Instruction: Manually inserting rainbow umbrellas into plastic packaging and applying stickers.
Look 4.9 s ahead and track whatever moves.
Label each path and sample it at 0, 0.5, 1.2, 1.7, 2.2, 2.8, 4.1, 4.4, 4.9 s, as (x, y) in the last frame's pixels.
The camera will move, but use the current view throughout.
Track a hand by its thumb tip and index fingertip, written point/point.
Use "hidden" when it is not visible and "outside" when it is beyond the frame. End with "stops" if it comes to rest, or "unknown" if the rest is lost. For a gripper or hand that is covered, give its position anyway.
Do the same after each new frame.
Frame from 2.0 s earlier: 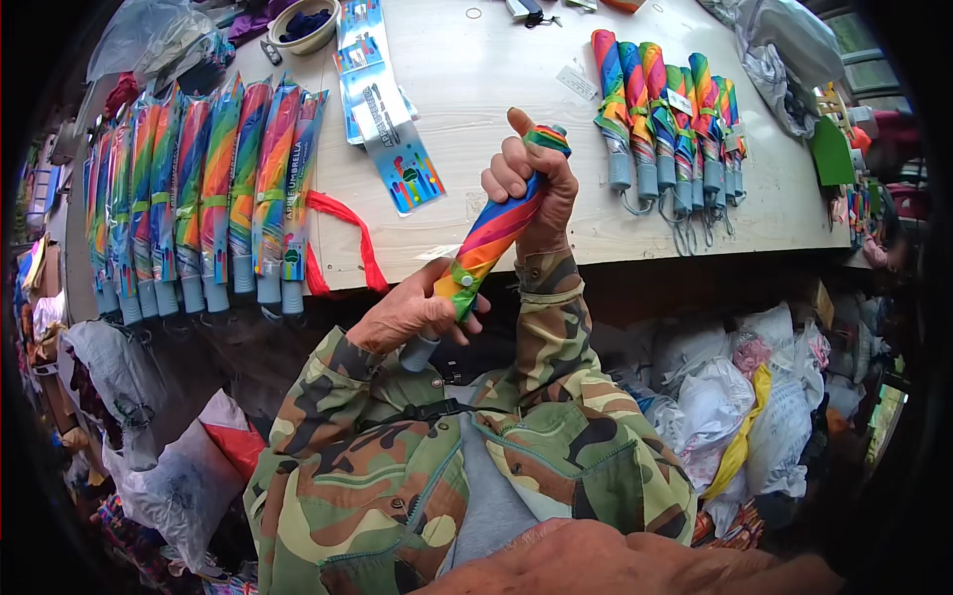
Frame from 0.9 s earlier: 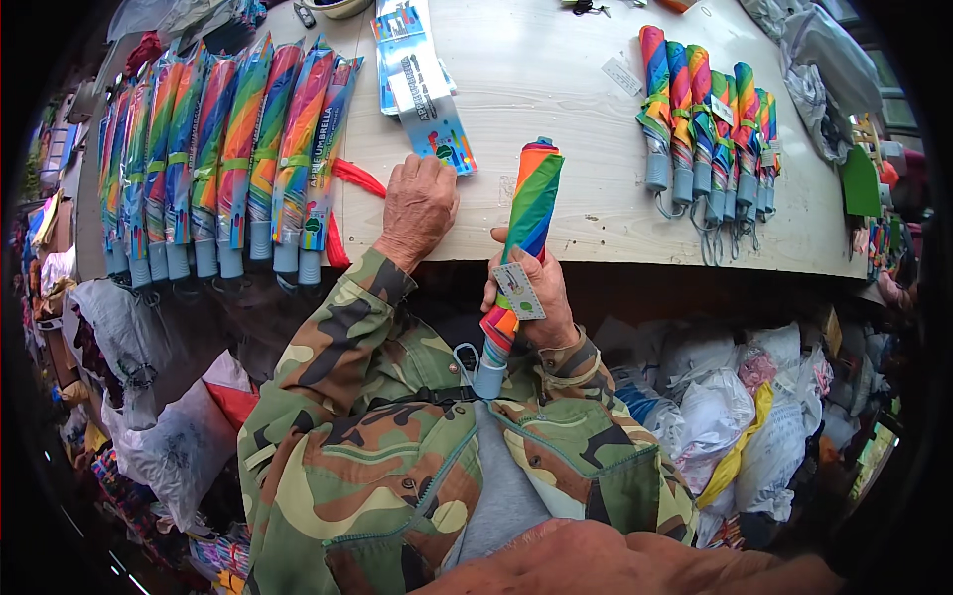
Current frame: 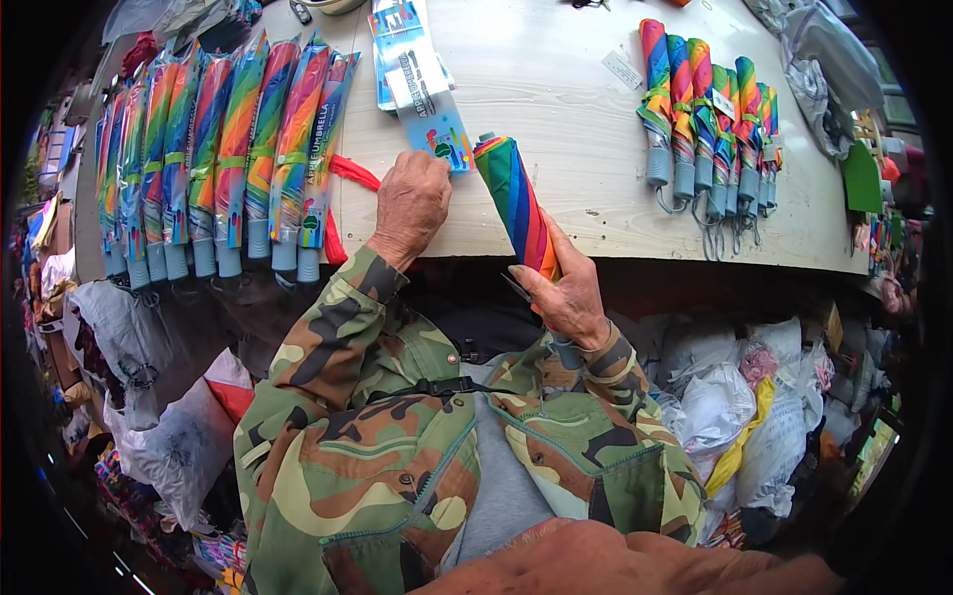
folded rainbow umbrella: (536, 250) (526, 243) (512, 234) (500, 240) (488, 268) (480, 285) (478, 288) (471, 268) (447, 269)
printed clear plastic sleeve: (421, 89) (419, 100) (422, 92) (426, 90) (433, 94) (447, 125) (417, 125) (413, 111) (375, 121)
left hand: (443, 180)/(443, 171) (441, 169)/(443, 176) (428, 157)/(427, 174) (416, 146)/(406, 154) (419, 141)/(466, 157) (422, 195)/(474, 169) (440, 211)/(490, 206) (462, 204)/(478, 195) (434, 191)/(451, 200)
right hand: (516, 272)/(542, 209) (523, 262)/(534, 206) (521, 251)/(510, 210) (507, 261)/(501, 217) (477, 287)/(480, 244) (493, 295)/(467, 285) (491, 290)/(465, 289) (483, 259)/(459, 265) (468, 319)/(461, 276)

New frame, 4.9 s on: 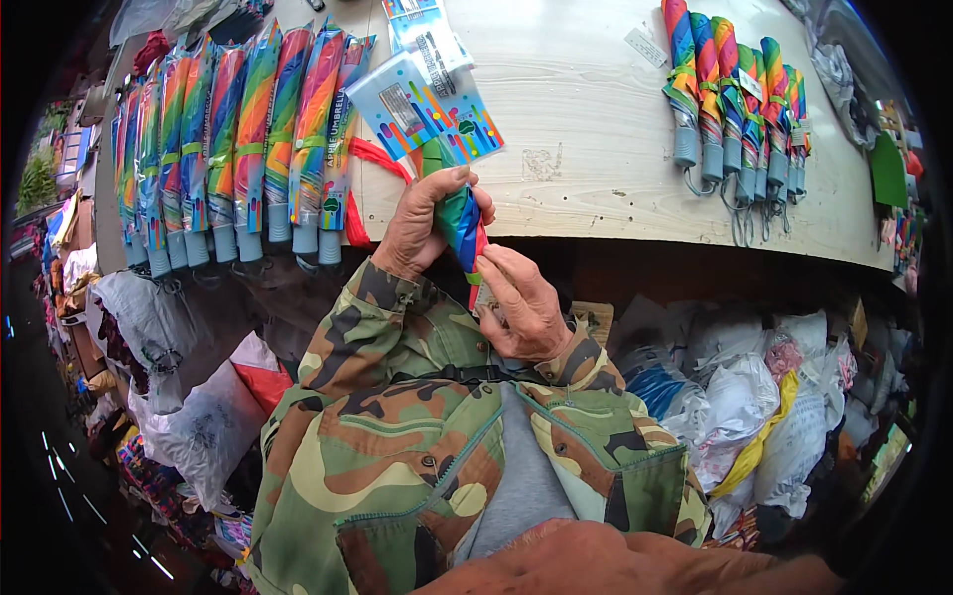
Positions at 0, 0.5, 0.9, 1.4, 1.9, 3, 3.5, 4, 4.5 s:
folded rainbow umbrella: (471, 250) (478, 255) (479, 251) (476, 250) (485, 216) (423, 155) (300, 129) (131, 191) hidden
printed clear plastic sleeve: (393, 101) (398, 98) (404, 90) (408, 87) (422, 87) (406, 127) (294, 99) (127, 171) hidden
left hand: (457, 170)/(475, 179) (465, 184)/(482, 184) (487, 240)/(481, 194) (482, 232)/(478, 194) (485, 147)/(491, 141) (420, 141)/(458, 134) (337, 168)/(343, 171) (148, 185)/(132, 199) (274, 183)/(254, 154)
right hand: (492, 301)/(485, 257) (516, 220)/(504, 224) (501, 237)/(500, 247) (469, 274)/(495, 224) (479, 254)/(508, 204) (453, 287)/(528, 202) (422, 283)/(463, 182) (693, 153)/(724, 151) (676, 154)/(695, 156)

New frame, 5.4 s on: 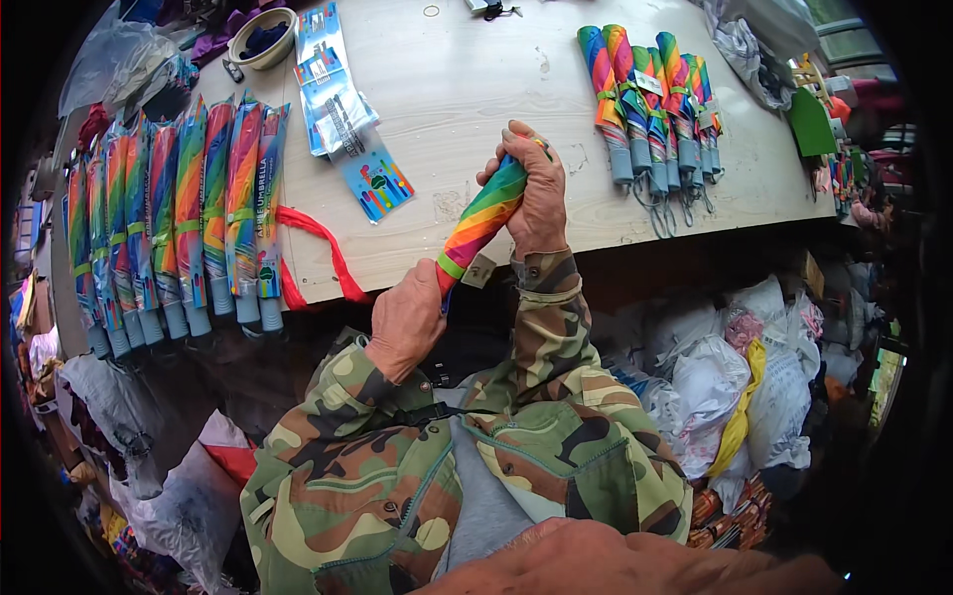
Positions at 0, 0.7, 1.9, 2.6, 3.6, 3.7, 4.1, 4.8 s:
folded rainbow umbrella: (474, 232) (462, 228) (481, 279) (473, 277) (462, 270) (460, 269) (459, 270) (438, 252)
left hand: (442, 298)/(432, 283) (455, 301)/(438, 279) (393, 219)/(385, 208) (382, 220)/(374, 214) (375, 222)/(371, 210) (374, 222)/(371, 208) (376, 223)/(373, 211) (375, 209)/(377, 210)
right hand: (514, 136)/(510, 128) (471, 158)/(460, 136) (473, 294)/(486, 271) (471, 297)/(484, 264) (469, 300)/(477, 250) (470, 300)/(478, 250) (470, 300)/(478, 249) (456, 277)/(453, 219)

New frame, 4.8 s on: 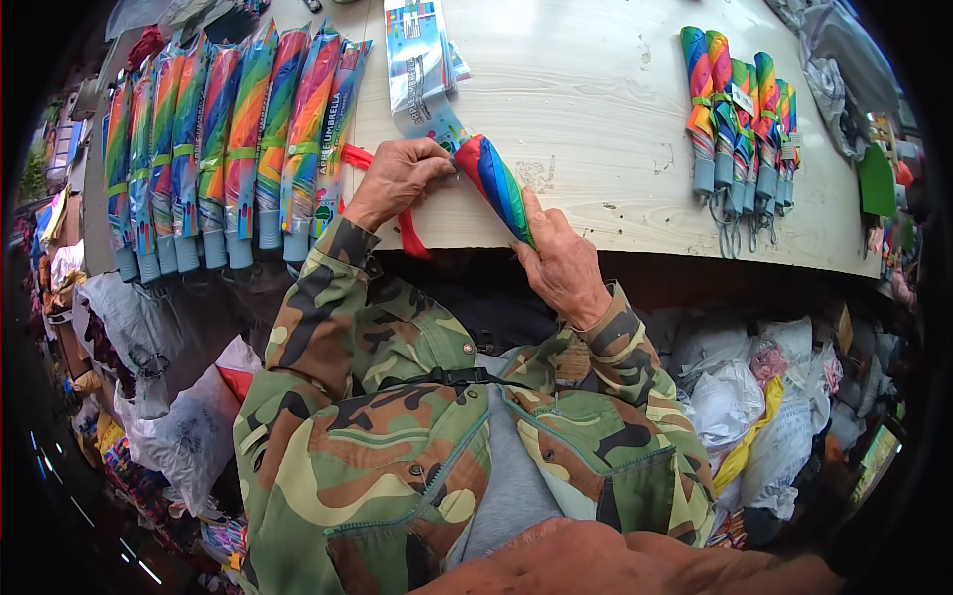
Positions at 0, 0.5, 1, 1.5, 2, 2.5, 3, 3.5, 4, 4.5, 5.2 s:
folded rainbow umbrella: (529, 231) (520, 226) (520, 229) (491, 257) (473, 272) (459, 240) (462, 242) (463, 253) (452, 248) (439, 248) (397, 143)
printed clear plastic sleeve: (420, 89) (417, 91) (414, 85) (425, 83) (408, 121) (385, 89) (405, 98) (402, 107) (382, 116) stops
left hand: (446, 164)/(447, 165) (442, 154)/(446, 164) (455, 151)/(442, 162) (436, 141)/(469, 136) (434, 158)/(460, 150) (446, 144)/(453, 155) (458, 156)/(457, 167) (454, 171)/(461, 180) (436, 199)/(451, 189) (438, 191)/(459, 195) (457, 213)/(471, 217)
right hand: (519, 250)/(528, 191) (529, 246)/(510, 204) (531, 246)/(511, 203) (489, 272)/(495, 218) (481, 272)/(460, 252) (451, 273)/(474, 198) (455, 264)/(443, 236) (484, 243)/(489, 232) (453, 261)/(466, 227) (447, 241)/(457, 229) (423, 284)/(464, 194)

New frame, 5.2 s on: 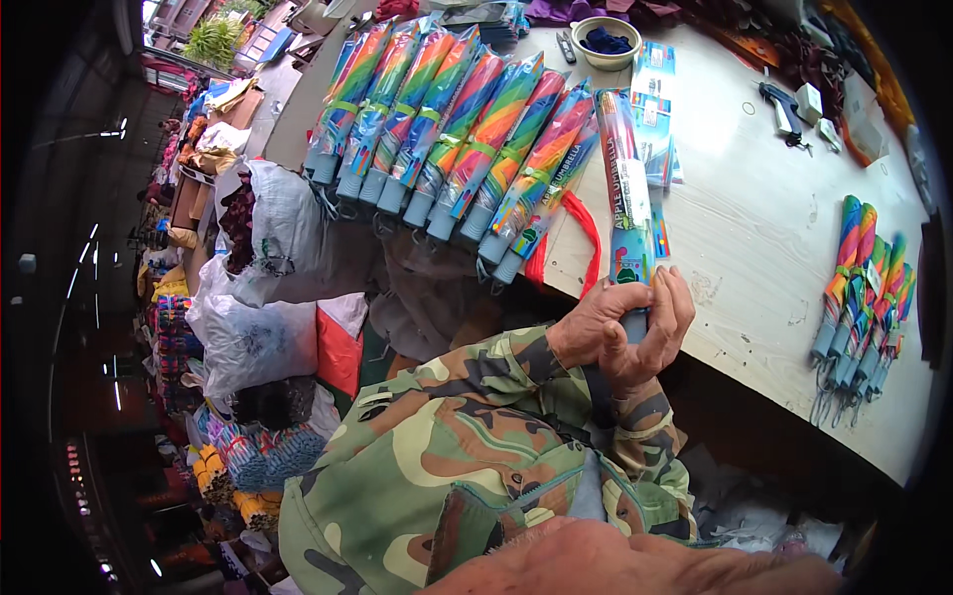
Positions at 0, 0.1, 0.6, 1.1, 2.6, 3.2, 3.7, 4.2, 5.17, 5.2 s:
folded rainbow umbrella: (628, 213) (598, 201) (348, 109) hidden hidden hidden hidden hidden hidden hidden
folded rainbow umbrella: (841, 275) (841, 275) (841, 275) (843, 296) (742, 344) (702, 349) (719, 358) (721, 359) (712, 333) (713, 333)
printed clear plastic sleeve: (625, 190) (601, 174) (352, 92) hidden hidden hidden hidden hidden hidden hidden
left hand: (646, 289)/(653, 298) (608, 260)/(615, 272) (367, 131)/(332, 141) (558, 246)/(551, 225) (659, 363)/(648, 315) (661, 258)/(642, 241) (634, 256)/(635, 244) (633, 261)/(630, 256) (637, 251)/(636, 260) (638, 250)/(637, 258)
right hand: (605, 329)/(662, 276) (602, 327)/(657, 278) (824, 337)/(843, 345) (781, 342)/(793, 354) (695, 307)/(699, 294) (646, 365)/(664, 352) (659, 370)/(675, 352) (661, 371)/(678, 357) (667, 372)/(681, 326) (671, 369)/(680, 324)

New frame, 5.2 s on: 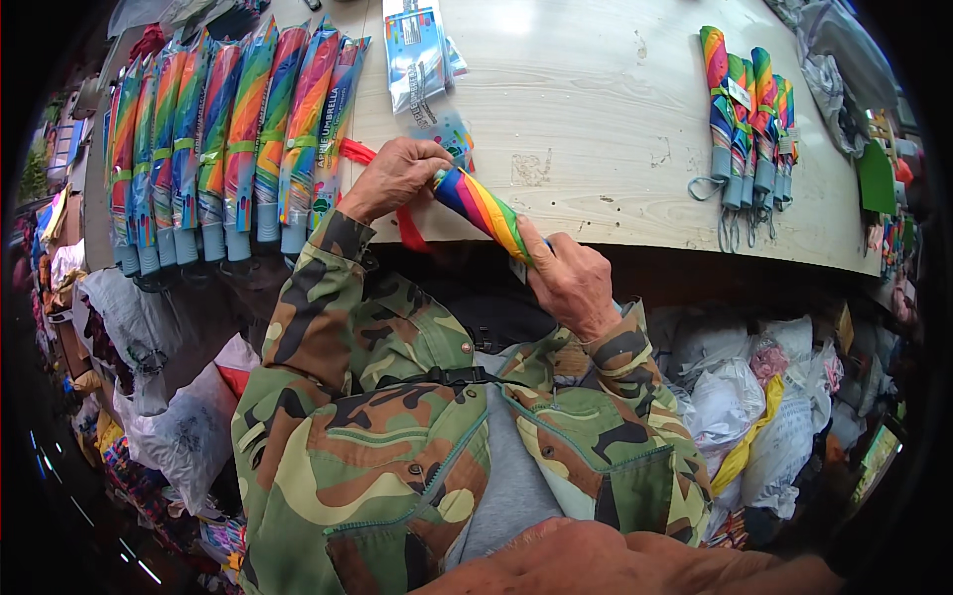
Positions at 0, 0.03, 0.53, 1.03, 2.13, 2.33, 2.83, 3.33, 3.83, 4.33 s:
folded rainbow umbrella: (521, 238) (521, 237) (539, 238) (525, 247) (498, 265) (484, 261) stops
printed clear plastic sleeve: (423, 98) (423, 98) (425, 97) (435, 95) (445, 120) (431, 112) (430, 114) (428, 122) stops
left hand: (448, 162)/(452, 170) (448, 161)/(452, 168) (458, 161)/(453, 170) (463, 158)/(410, 139) (493, 190)/(496, 185) (488, 187)/(491, 194) (485, 188)/(485, 197) (483, 188)/(482, 196) (487, 189)/(484, 197) (483, 214)/(482, 196)
right hand: (535, 268)/(525, 218) (538, 264)/(524, 217) (553, 256)/(531, 214) (535, 268)/(527, 221) (499, 251)/(478, 244) (496, 251)/(493, 222) (485, 267)/(499, 263) (491, 298)/(481, 265) (496, 273)/(504, 248) (469, 270)/(500, 225)

